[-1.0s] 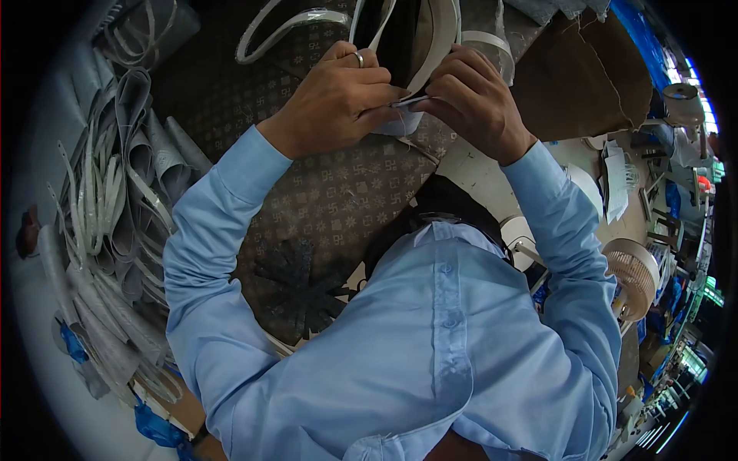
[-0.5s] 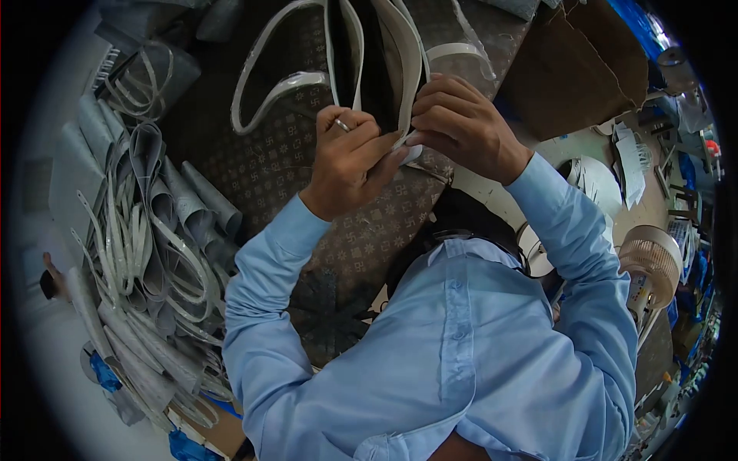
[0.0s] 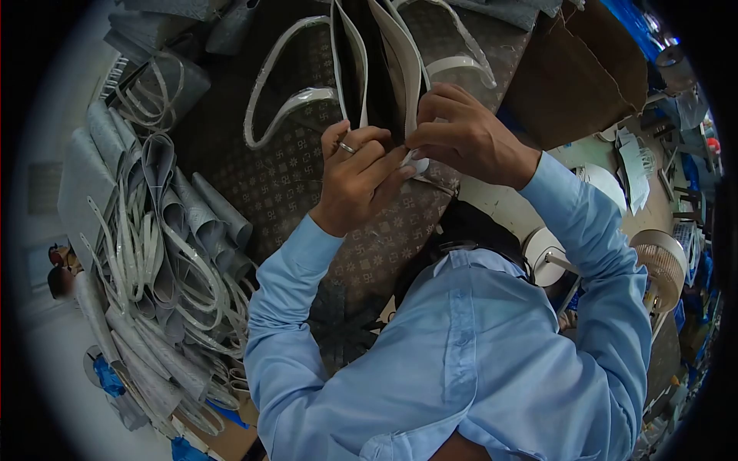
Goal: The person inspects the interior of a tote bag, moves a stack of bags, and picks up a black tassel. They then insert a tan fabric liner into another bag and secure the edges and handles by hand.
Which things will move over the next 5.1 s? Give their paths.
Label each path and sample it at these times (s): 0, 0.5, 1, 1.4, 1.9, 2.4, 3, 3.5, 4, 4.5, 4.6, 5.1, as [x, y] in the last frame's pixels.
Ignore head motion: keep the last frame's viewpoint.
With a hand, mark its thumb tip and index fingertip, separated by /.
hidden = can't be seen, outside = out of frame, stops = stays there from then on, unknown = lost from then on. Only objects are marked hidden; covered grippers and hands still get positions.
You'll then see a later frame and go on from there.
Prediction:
gray patterned tote bag with cream handles and liner: [381, 83] [370, 50] [366, 80] [352, 78] [386, 76] [404, 34] [398, 45] [392, 49] [379, 50] [379, 50] [381, 47] [378, 55]
left hand: [410, 168]/[405, 148] [386, 177]/[392, 156] [325, 230]/[321, 212] [247, 187]/[235, 186] [271, 38]/[243, 56] [468, 46]/[444, 13] [433, 50]/[435, 30] [438, 50]/[433, 34] [439, 52]/[435, 35] [441, 53]/[438, 39] [442, 54]/[439, 40] [448, 54]/[444, 42]
right hand: [422, 157]/[414, 142] [426, 165]/[418, 155] [486, 79]/[487, 38] [405, 39]/[391, 7] [461, 91]/[423, 49] [456, 85]/[428, 39] [452, 86]/[428, 42] [456, 88]/[428, 42] [459, 88]/[429, 38] [469, 69]/[454, 38] [470, 65]/[456, 35] [469, 52]/[468, 47]

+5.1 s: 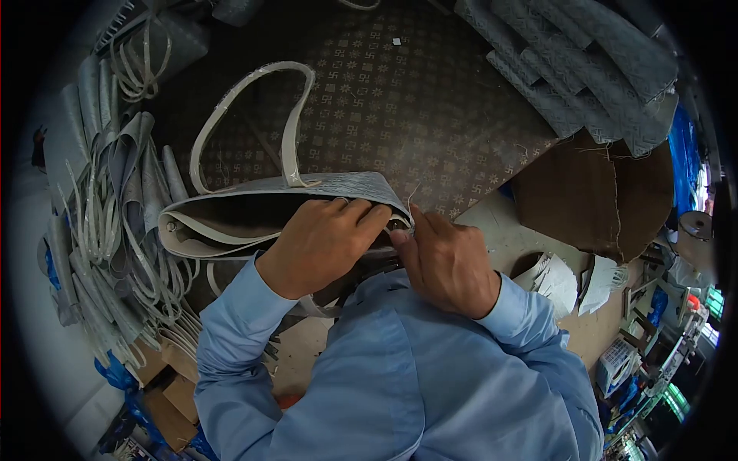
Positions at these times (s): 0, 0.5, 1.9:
gray patterned tote bag with cream handles and liner: [288, 212] [281, 214] [331, 228]
left hand: [372, 229]/[381, 208] [378, 240]/[379, 215] [403, 245]/[393, 247]
right hand: [399, 237]/[415, 215] [408, 236]/[434, 236] [411, 221]/[399, 221]

